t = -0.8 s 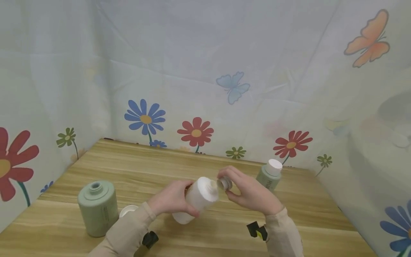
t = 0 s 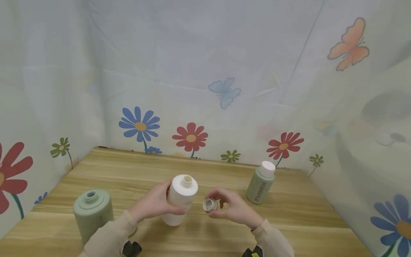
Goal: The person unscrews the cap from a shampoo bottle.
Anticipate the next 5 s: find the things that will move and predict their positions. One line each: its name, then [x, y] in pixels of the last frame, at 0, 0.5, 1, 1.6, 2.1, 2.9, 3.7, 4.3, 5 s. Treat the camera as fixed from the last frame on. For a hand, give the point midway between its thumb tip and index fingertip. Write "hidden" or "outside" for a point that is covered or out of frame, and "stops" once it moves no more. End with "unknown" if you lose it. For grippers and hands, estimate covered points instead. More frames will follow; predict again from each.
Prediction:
white shampoo bottle: [179, 201] [175, 212] [178, 214] stops
small silver bottle cap: [210, 205] [198, 225] [203, 228] [202, 227] [201, 226] [201, 226] [201, 226] [201, 226] hidden
slim green shampoo bottle with lettering: [260, 186] [260, 186] [260, 186] [260, 186] [260, 186] [260, 186] [261, 179] [258, 183] [256, 197]
white screw cap of the slim green bottle: [267, 168] [267, 168] [267, 168] [267, 168] [267, 168] [267, 168] [267, 167] [264, 171] [263, 178]
left hand: [182, 195] [176, 205] [179, 206] [177, 204] [186, 184] [253, 193] [254, 180] [254, 182] [253, 192]
right hand: [203, 204] [193, 223] [197, 227] [197, 228] [217, 207] [268, 166] [260, 166] [256, 169] [250, 176]

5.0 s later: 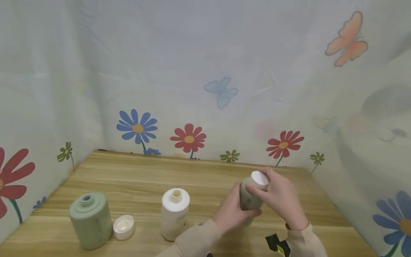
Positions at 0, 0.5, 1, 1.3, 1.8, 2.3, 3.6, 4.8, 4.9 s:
slim green shampoo bottle with lettering: [250, 199] [233, 227] [219, 233] [218, 233] [217, 234] stops
white screw cap of the slim green bottle: [259, 180] [246, 206] [235, 217] [233, 218] [233, 220] [234, 222] stops
left hand: [250, 194] [234, 222] [220, 230] [220, 231] [219, 232] stops
right hand: [247, 177] [232, 204] [223, 216] [223, 217] [223, 217] [226, 220] [224, 224] stops

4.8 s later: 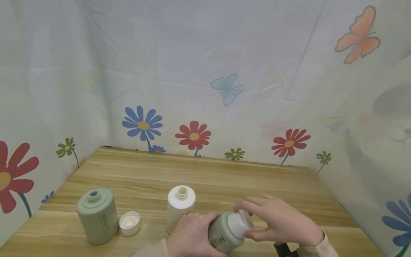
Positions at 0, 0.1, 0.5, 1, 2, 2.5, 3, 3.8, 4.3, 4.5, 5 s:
right hand: [233, 221] [234, 222] [233, 213] [234, 219] [231, 221] [231, 216] [232, 219] [233, 219] stops

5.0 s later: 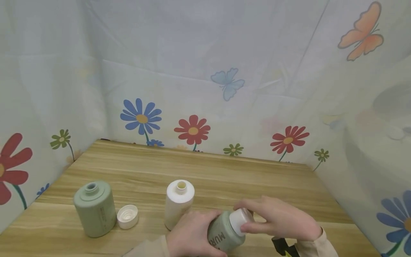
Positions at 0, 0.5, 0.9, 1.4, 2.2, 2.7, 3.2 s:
white screw cap of the slim green bottle: [241, 221] [242, 221] [243, 222] [243, 222] [244, 220] [246, 220] [263, 208]
right hand: [232, 217] [231, 219] [232, 218] [233, 223] [233, 219] [234, 222] [253, 208]

